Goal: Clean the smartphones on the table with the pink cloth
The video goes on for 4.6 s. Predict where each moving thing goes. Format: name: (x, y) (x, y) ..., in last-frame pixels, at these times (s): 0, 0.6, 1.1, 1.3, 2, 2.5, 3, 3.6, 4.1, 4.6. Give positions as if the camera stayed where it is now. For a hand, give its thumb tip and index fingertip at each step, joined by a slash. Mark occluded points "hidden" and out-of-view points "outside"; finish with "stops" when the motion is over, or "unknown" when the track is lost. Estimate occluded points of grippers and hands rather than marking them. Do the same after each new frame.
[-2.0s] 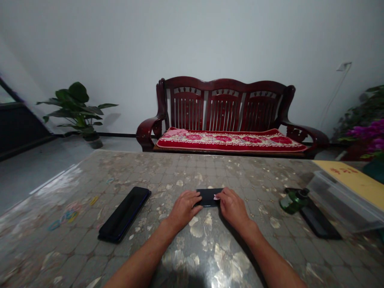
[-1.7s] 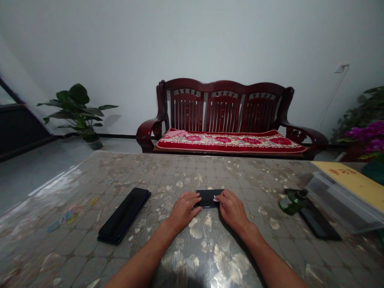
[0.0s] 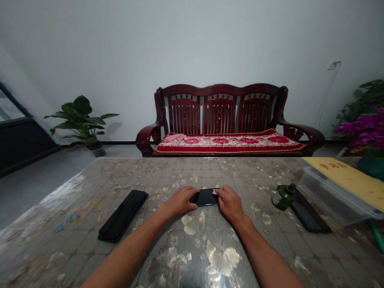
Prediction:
pink cloth: (215, 192) (218, 190) (209, 188) (205, 192) (200, 195) (199, 197) (202, 194) (223, 188) (221, 186) (236, 194)
left hand: (194, 206)/(199, 193) (201, 205)/(197, 198) (198, 212)/(200, 204) (198, 211)/(200, 204) (199, 211)/(200, 205) (198, 209)/(200, 204) (197, 207)/(200, 204) (206, 209)/(200, 197) (210, 211)/(202, 189) (203, 195)/(200, 192)
right hand: (221, 194)/(214, 194) (223, 192)/(216, 191) (214, 190)/(209, 190) (210, 194)/(206, 196) (208, 198)/(203, 200) (208, 200)/(203, 202) (211, 199)/(205, 200) (228, 189)/(223, 186) (223, 191)/(217, 183) (221, 199)/(209, 179)

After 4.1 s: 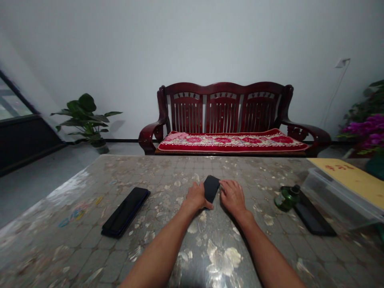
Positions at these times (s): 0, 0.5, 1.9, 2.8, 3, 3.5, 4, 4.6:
black smartphone with blue edge: (210, 190) (207, 192) (324, 217) (313, 209) (314, 208) (312, 208) (314, 210) (317, 212)
pink cloth: (223, 186) (238, 194) stops
left hand: (212, 210)/(204, 188) (205, 194)/(201, 191) (192, 204)/(193, 199) (191, 206)/(192, 203) stops
right hand: (224, 191)/(218, 182) (222, 198)/(211, 179) (315, 219)/(333, 205) (296, 209)/(311, 197) (296, 207)/(310, 197) (293, 205)/(306, 195) unknown

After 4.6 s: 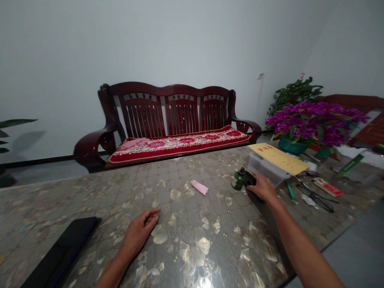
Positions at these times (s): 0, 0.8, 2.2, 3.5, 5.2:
pink cloth: (200, 187) (200, 187) (198, 187) (197, 186) (187, 191)
small green bottle: (238, 180) (234, 177) (226, 173) stops
purple-backed smartphone: (64, 254) (64, 254) (68, 250) (66, 253) (175, 216)
left hand: (158, 216)/(160, 212) (158, 216)/(159, 212) (93, 235)/(73, 220) (79, 251)/(66, 230) (175, 206)/(176, 207)
right hand: (248, 185)/(250, 172) (232, 179)/(232, 171) (203, 190)/(203, 185) (196, 187)/(197, 188) (189, 191)/(185, 193)

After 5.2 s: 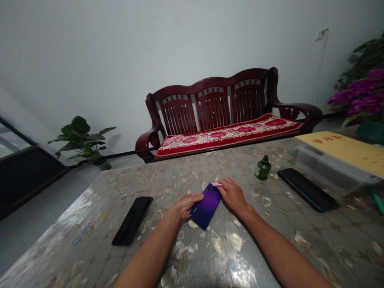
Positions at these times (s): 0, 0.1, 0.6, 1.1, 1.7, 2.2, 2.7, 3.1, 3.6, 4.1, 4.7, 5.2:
pink cloth: (217, 185) (215, 187) (216, 189) (218, 187) (220, 187) (220, 188) (220, 189) (216, 190) (212, 192) (214, 189) (211, 192) (208, 188)
purple-backed smartphone: (206, 206) (205, 207) (205, 205) (206, 205) (210, 203) (211, 200) (211, 199) (206, 202) stops
left hand: (206, 197)/(207, 199) (208, 197)/(208, 199) (210, 198)/(210, 198) (213, 204)/(209, 187) (213, 207)/(211, 189) (212, 204)/(212, 184) (213, 204)/(212, 185) (201, 219)/(200, 197) (197, 218)/(196, 199) (196, 216)/(195, 198) stops
right hand: (219, 185)/(215, 186) (218, 187)/(215, 189) (219, 188)/(217, 191) (220, 188)/(217, 190) (220, 186)/(218, 188) (223, 188)/(220, 190) (224, 190)/(219, 185) (220, 191)/(216, 191) (214, 193)/(212, 196) (215, 191)/(213, 193) (213, 192)/(211, 196) (210, 188)/(210, 191)

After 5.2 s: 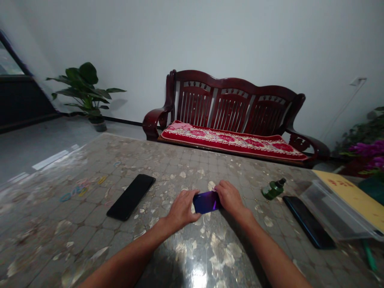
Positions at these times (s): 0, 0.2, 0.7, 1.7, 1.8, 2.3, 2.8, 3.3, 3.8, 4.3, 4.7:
pink cloth: (215, 189) (215, 190) (207, 194) (202, 193) (197, 196) (199, 194) (205, 195) (208, 196) (216, 196) (218, 197) (217, 201)
right hand: (217, 189)/(216, 193) (216, 191)/(215, 194) (211, 195)/(208, 197) (206, 195)/(202, 199) (203, 196)/(200, 200) (203, 196)/(199, 199) (208, 197)/(204, 199) (213, 199)/(208, 200) (219, 197)/(215, 198) (224, 198)/(218, 198) (224, 203)/(218, 203)

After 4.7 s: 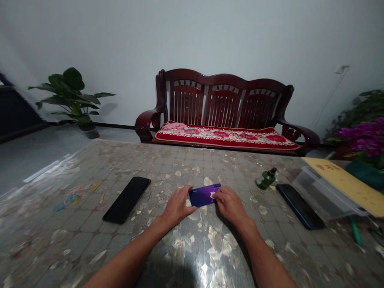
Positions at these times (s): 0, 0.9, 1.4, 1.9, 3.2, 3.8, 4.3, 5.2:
pink cloth: (213, 195) (206, 201) (200, 198) (196, 195) (216, 190) (223, 183) (218, 181) (223, 173)
purple-backed smartphone: (206, 195) (206, 195) (207, 195) (207, 194) (207, 195) (209, 190) (206, 189) (210, 180)
left hand: (193, 207)/(194, 188) (192, 207)/(194, 188) (193, 206)/(194, 188) (193, 207)/(193, 188) (195, 206)/(199, 193) (194, 196)/(198, 191) (195, 192)/(196, 191) (201, 186)/(201, 185)
right hand: (219, 197)/(214, 197) (215, 203)/(208, 203) (207, 200)/(200, 200) (201, 195)/(196, 195) (221, 192)/(214, 192) (227, 186)/(221, 182) (220, 187)/(213, 183) (226, 178)/(221, 173)

